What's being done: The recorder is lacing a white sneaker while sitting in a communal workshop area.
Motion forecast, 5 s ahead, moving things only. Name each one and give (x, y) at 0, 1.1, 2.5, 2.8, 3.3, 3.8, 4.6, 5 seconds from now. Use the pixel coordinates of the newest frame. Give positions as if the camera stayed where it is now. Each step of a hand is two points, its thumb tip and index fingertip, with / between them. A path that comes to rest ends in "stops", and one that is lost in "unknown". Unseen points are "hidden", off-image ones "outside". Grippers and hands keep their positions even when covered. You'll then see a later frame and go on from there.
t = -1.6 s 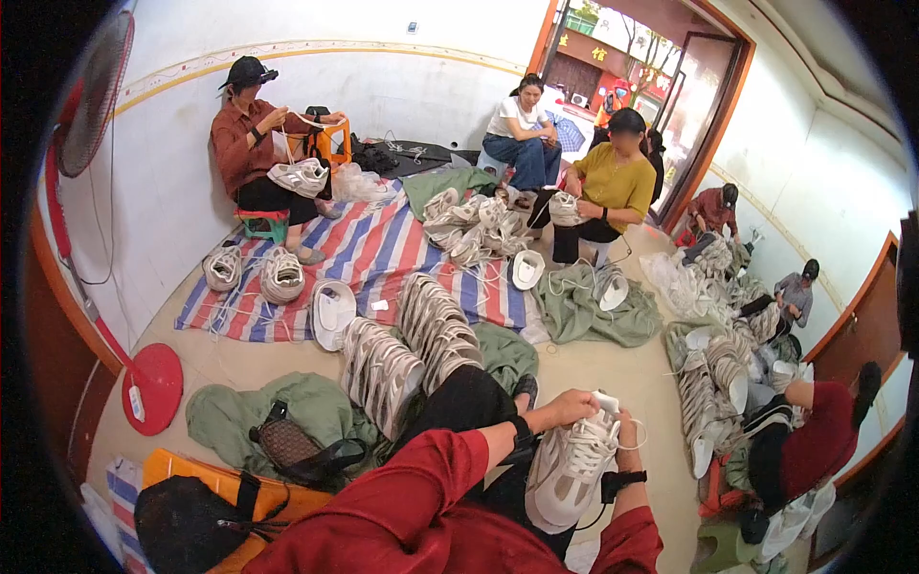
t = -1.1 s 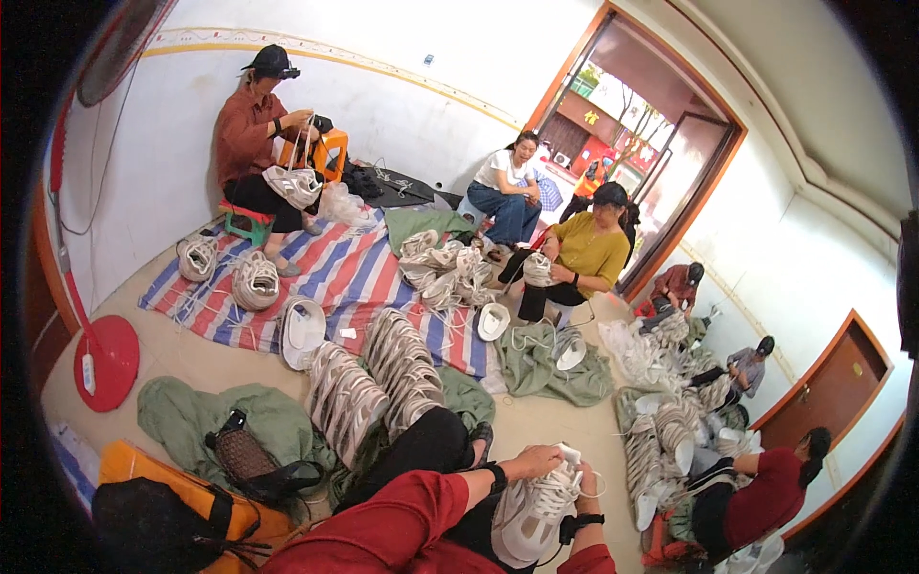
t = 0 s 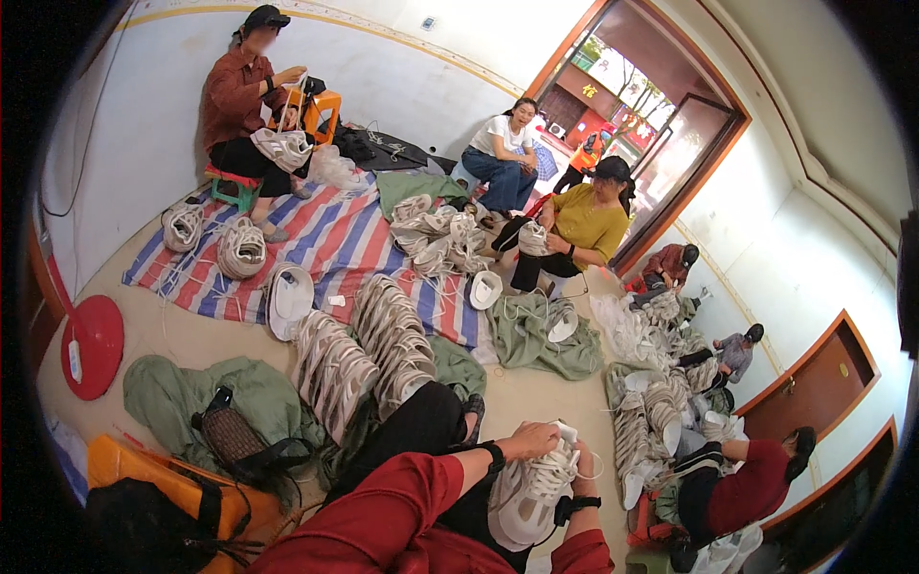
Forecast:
right hand: (576, 444)/(566, 437) (597, 463)/(581, 458) (618, 482)/(620, 475) (615, 500)/(624, 492) (572, 482)/(575, 475) (554, 511)/(563, 507) (561, 487)/(561, 495) (565, 484)/(563, 495)

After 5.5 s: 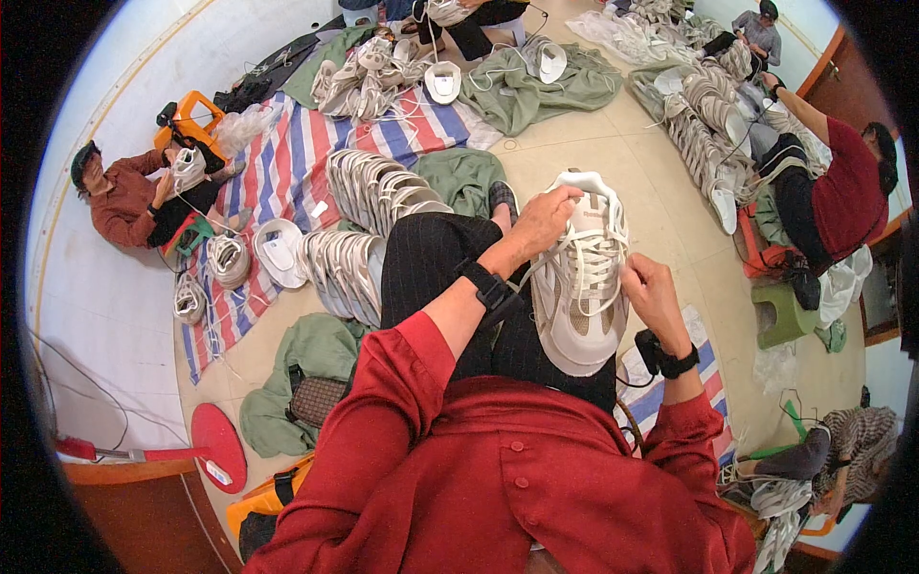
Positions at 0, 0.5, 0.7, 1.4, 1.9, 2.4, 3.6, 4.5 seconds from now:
white shoelace: (593, 257) (589, 256) (590, 259) (566, 263) (590, 257) (569, 265) (570, 250) (592, 245)
left hand: (569, 204)/(577, 195) (566, 201)/(576, 193) (569, 203)/(579, 196) (570, 209)/(583, 200) (573, 208)/(583, 199) (571, 207)/(582, 200) (574, 210)/(585, 197) (563, 239)/(558, 238)
right hand: (627, 269)/(634, 280) (605, 359)/(605, 361) (625, 294)/(625, 293) (575, 250)/(573, 239) (630, 178)/(626, 186) (577, 241)/(566, 230) (572, 242)/(578, 235) (603, 310)/(593, 294)

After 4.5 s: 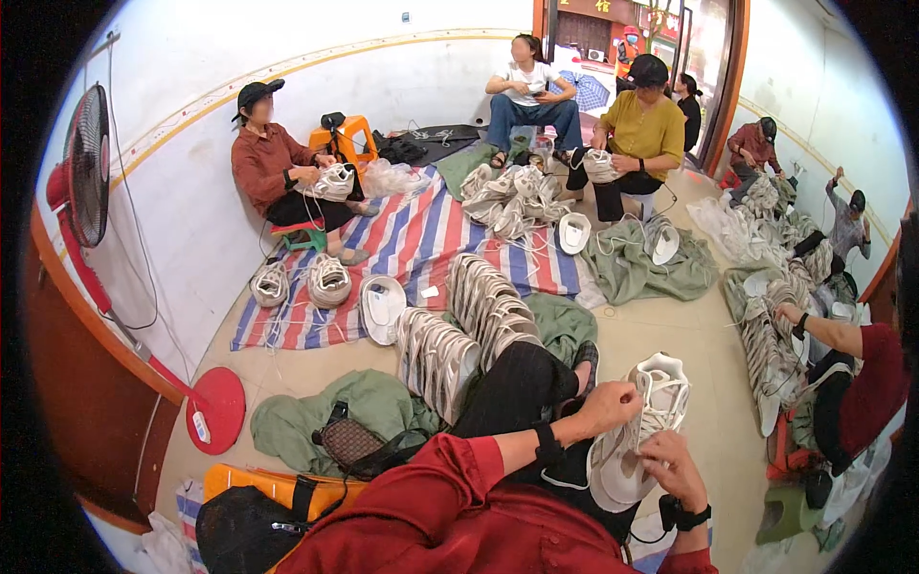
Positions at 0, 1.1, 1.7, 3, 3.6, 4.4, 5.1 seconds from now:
white shoelace: (656, 410) (654, 423) (674, 420) (660, 418) (667, 425) (657, 417) (654, 414)
left hand: (636, 400)/(632, 398) (625, 475)/(621, 470) (627, 460)/(644, 445) (646, 458)/(654, 451) (638, 453)/(651, 447) stops
right hand: (646, 462)/(643, 447) (648, 457)/(655, 462) (720, 410)/(714, 393) (677, 425)/(679, 420) (676, 494)/(681, 495) (698, 464)/(705, 450) (655, 465)/(657, 467)

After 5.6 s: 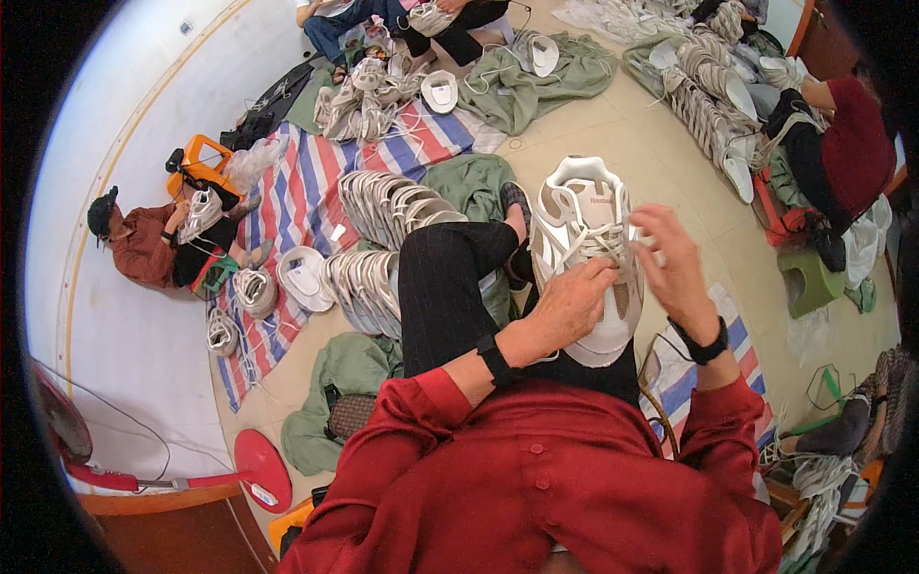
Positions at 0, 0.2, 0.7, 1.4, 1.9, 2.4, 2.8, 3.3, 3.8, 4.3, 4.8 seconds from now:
white shoelace: (600, 243) (592, 244) (592, 245) (597, 254) (603, 262) (596, 256) (602, 259) (593, 261) (603, 240) (596, 251) (595, 250)
left hand: (597, 298)/(610, 278) (596, 297)/(604, 282) (594, 296)/(610, 280) (593, 296)/(611, 273) (585, 252)/(591, 262) (607, 371)/(596, 364) (601, 371)/(596, 365) (585, 329)/(589, 332) (568, 266)/(581, 250) (568, 240)/(580, 223) (569, 239)/(576, 226)
right hand: (642, 242)/(640, 214) (605, 241)/(604, 226) (605, 253)/(605, 242) (623, 311)/(624, 305) (605, 352)/(598, 328) (607, 288)/(597, 298) (604, 316)/(607, 324) (607, 437)/(603, 439) (728, 83)/(719, 67) (625, 235)/(617, 225) (618, 235)/(616, 227)

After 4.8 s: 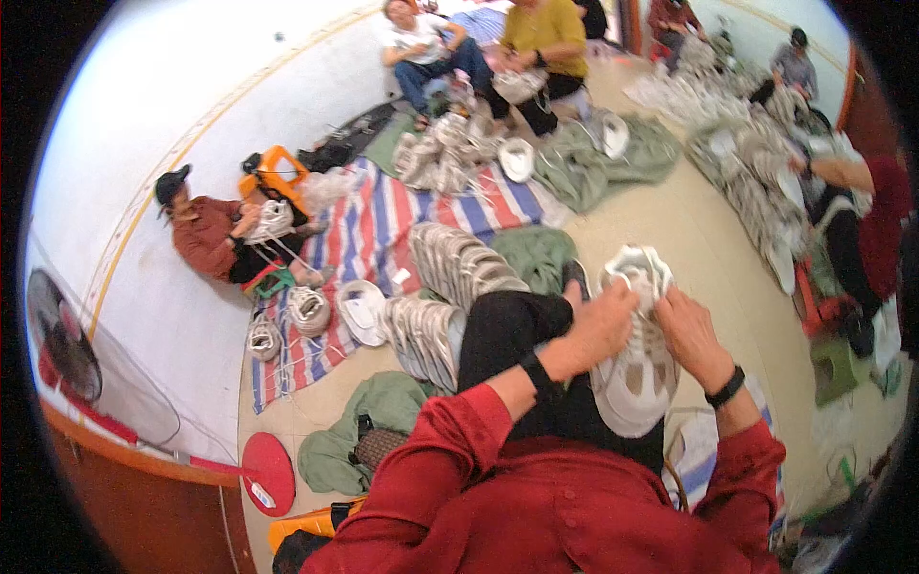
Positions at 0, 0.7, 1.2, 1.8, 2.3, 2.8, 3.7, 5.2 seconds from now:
white shoelace: (642, 330) (643, 324) (646, 328) (647, 331) (647, 331) (646, 330) (660, 331) (643, 331)
right hand: (664, 319)/(663, 311) (661, 321)/(661, 317) (661, 321)/(652, 308) (662, 316)/(664, 311) (664, 317)/(668, 311) (665, 328)/(662, 321) (771, 398)/(770, 403) (664, 333)/(669, 327)

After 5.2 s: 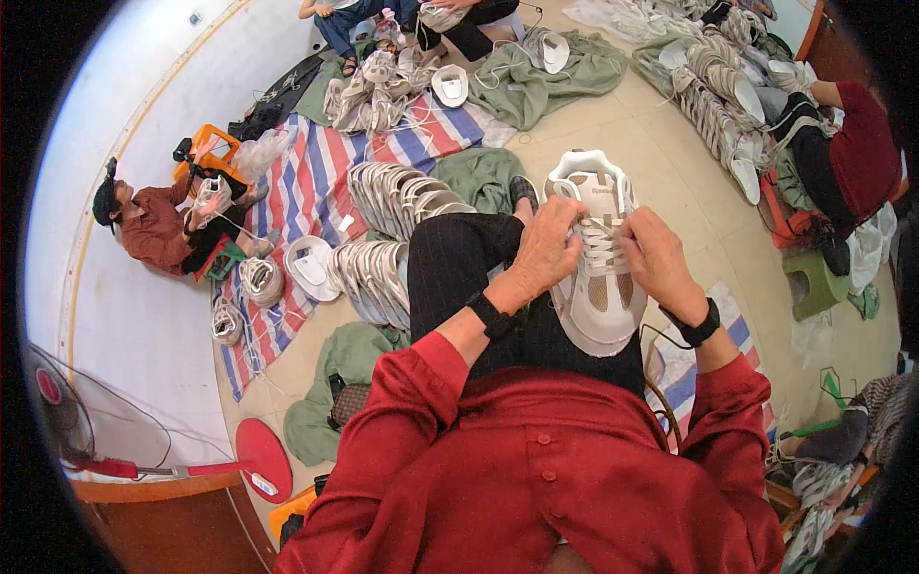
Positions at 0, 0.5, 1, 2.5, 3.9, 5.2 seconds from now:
white shoelace: (599, 241) (612, 232) (624, 220) (595, 237) (565, 255) (594, 242)
left hand: (569, 236)/(579, 212) (588, 236)/(593, 214) (590, 228)/(592, 210) (574, 233)/(572, 227) (347, 389)/(358, 402) (587, 303)/(610, 282)
right hand: (624, 242)/(629, 234) (644, 221)/(650, 222) (664, 97)/(666, 99) (600, 173)/(600, 177) (609, 176)/(608, 173) (634, 245)/(638, 244)

